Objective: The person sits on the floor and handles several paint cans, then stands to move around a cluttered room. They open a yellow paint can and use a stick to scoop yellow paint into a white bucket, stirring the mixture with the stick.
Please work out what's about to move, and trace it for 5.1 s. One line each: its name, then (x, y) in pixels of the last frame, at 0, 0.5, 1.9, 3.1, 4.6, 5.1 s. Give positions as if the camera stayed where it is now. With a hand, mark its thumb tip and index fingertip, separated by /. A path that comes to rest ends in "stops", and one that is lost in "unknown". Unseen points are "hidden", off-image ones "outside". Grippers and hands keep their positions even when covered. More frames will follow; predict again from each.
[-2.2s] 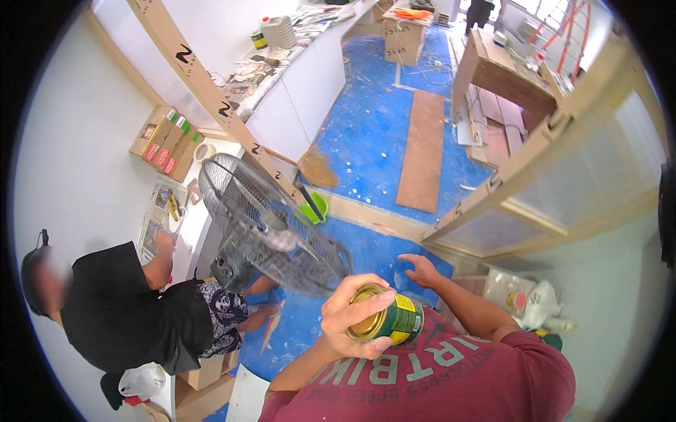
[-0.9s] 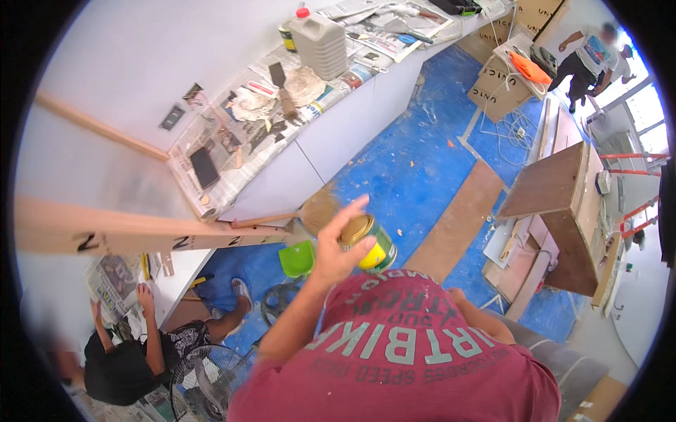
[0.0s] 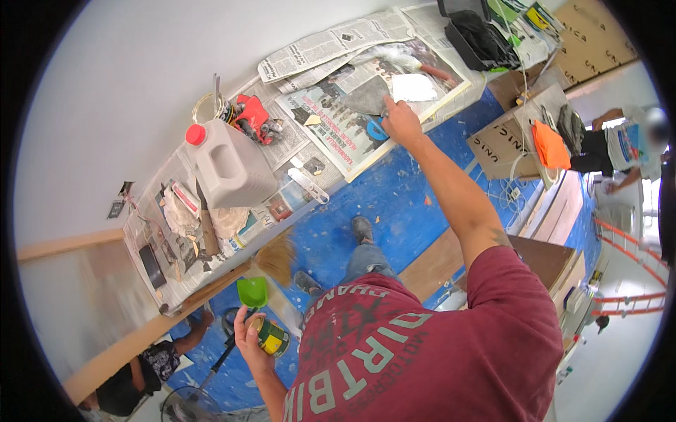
small green and yellow paint can: (269, 337) (280, 363) outside outside stops
round gold can lid with yellow underside: (255, 329) (261, 365) outside outside stops
wide metal putty scraper: (370, 97) (198, 357) outside stops
left hand: (253, 327)/(245, 306) (269, 361)/(257, 346) outside outside stops
right hand: (387, 120)/(392, 97) (314, 179)/(314, 170) outside outside stops

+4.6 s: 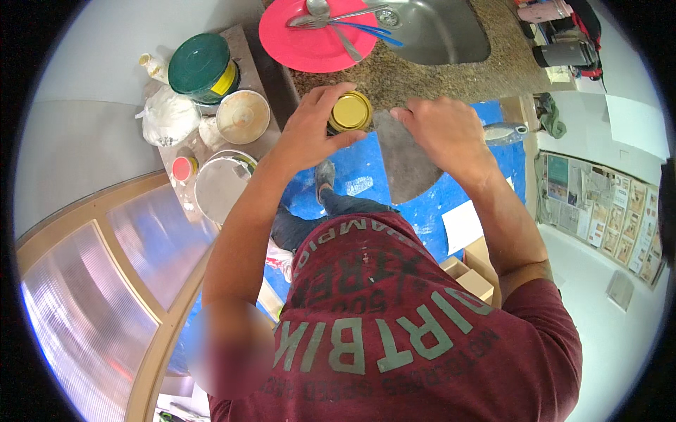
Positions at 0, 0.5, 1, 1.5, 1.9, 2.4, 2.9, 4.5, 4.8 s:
small green and yellow paint can: (349, 115) (349, 114) (344, 114) (348, 116) (347, 115) (344, 115) (343, 116) (342, 95) (342, 95)
wide metal putty scraper: (407, 156) (405, 155) (392, 155) (404, 159) (400, 157) (384, 159) (387, 162) (382, 183) (312, 185)
left hand: (361, 136)/(351, 86) (362, 136)/(349, 87) (356, 136)/(344, 87) (360, 135)/(344, 88) (358, 134)/(341, 87) (356, 135)/(342, 88) (355, 136)/(343, 85) (365, 118)/(337, 66) (274, 202)/(251, 174)
right hand: (399, 115)/(421, 122) (395, 113)/(410, 120) (385, 114)/(392, 126) (392, 120)/(408, 125) (389, 114)/(404, 122) (382, 120)/(386, 129) (383, 120)/(382, 135) (383, 165)/(374, 149) (339, 169)/(333, 146)

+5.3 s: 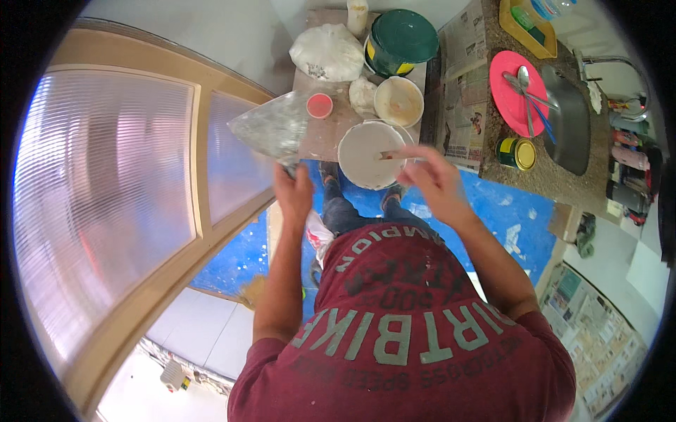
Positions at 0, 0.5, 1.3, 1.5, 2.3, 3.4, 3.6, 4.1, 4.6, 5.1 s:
round gold can lid with yellow underside: (525, 154) (525, 154) (518, 149) (517, 151) (515, 153) (531, 151) (536, 157) (563, 247) (579, 340) (482, 175)
wide metal putty scraper: (275, 129) (297, 133) stops
left hand: (304, 165)/(300, 158) (315, 155)/(306, 159) (504, 171)/(508, 134) (505, 167)/(508, 132) (502, 172)/(510, 135) (500, 171)/(507, 133) (501, 171)/(506, 133) (494, 177)/(496, 130) (445, 209)/(446, 177) (391, 208)/(390, 192)
right hand: (410, 172)/(407, 156) (422, 260)/(415, 258) (516, 168)/(528, 140) (518, 167)/(526, 144) (521, 173)/(523, 156) (543, 160)/(539, 161) (550, 170)/(545, 167) (578, 260)/(572, 254) (595, 327)/(592, 313) (503, 187)/(496, 188)

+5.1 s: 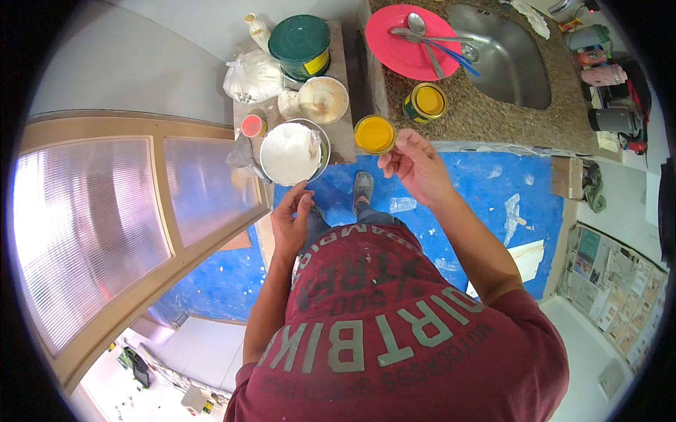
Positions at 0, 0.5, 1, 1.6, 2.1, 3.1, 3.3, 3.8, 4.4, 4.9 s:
round gold can lid with yellow underside: (374, 134) (380, 164) (381, 194) (471, 202) (476, 213) (444, 219) (402, 234) (286, 255) (253, 247) (231, 176)
left hand: (308, 197)/(307, 182) (273, 200)/(277, 185) (264, 215)/(271, 202) (407, 226)/(407, 219) (428, 229)/(427, 221) (405, 240)/(409, 230) (371, 242)/(382, 233) (269, 261)/(279, 258) (238, 249)/(252, 243) (220, 186)/(234, 178)
right hand: (404, 138)/(397, 142) (402, 176)/(399, 172) (400, 206)/(394, 202) (483, 211)/(476, 209) (487, 220)/(481, 217) (461, 222)/(453, 220) (423, 228)/(413, 227) (299, 243)/(297, 244) (259, 233)/(261, 238) (338, 195)/(341, 198)

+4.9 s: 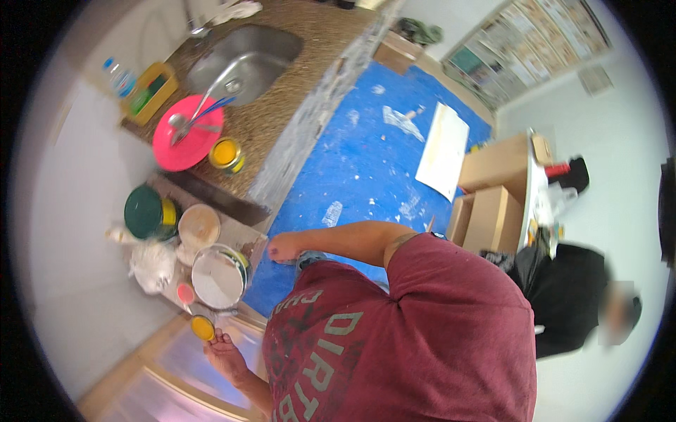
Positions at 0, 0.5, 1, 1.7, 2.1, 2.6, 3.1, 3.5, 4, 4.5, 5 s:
round gold can lid with yellow underside: (203, 328) (194, 307) (201, 343) (229, 362) outside outside outside outside outside outside outside
left hand: (204, 341)/(205, 328) (189, 323)/(193, 309) (201, 357)/(203, 351) (237, 375)/(236, 366) outside outside outside outside outside outside outside
right hand: (275, 262)/(280, 261) (320, 286)/(316, 281) (233, 261)/(235, 233) (202, 256)/(187, 243) (217, 336)/(211, 336) (245, 323)/(248, 320) (257, 371)/(259, 366) outside/(284, 418) outside outside outside

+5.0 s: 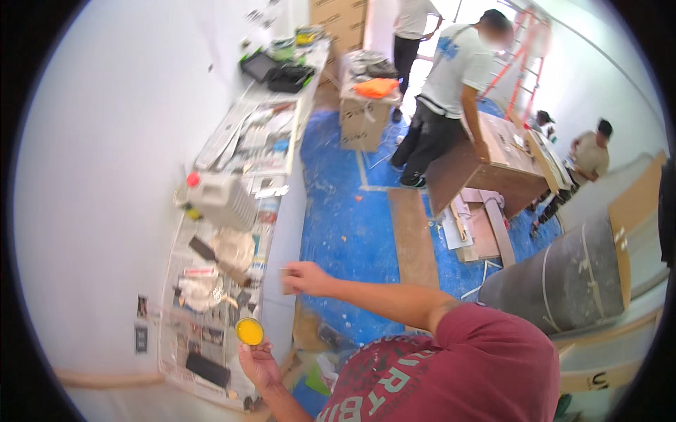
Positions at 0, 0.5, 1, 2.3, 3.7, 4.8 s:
round gold can lid with yellow underside: (249, 331) (437, 265) (532, 277) (496, 269) (539, 286) (535, 359)
short flat wooden stick: (285, 272) (500, 310) (469, 387) hidden (547, 330) (545, 363)
left hand: (243, 346)/(247, 335) (427, 273)/(431, 269) (523, 274)/(524, 276) (483, 261)/(486, 264) (532, 277)/(532, 281) (535, 350)/(532, 355)
right hand: (286, 283)/(285, 281) (508, 311)/(504, 310) (478, 384)/(473, 389) (447, 385)/(441, 388) (549, 338)/(549, 334) (546, 372)/(543, 368)

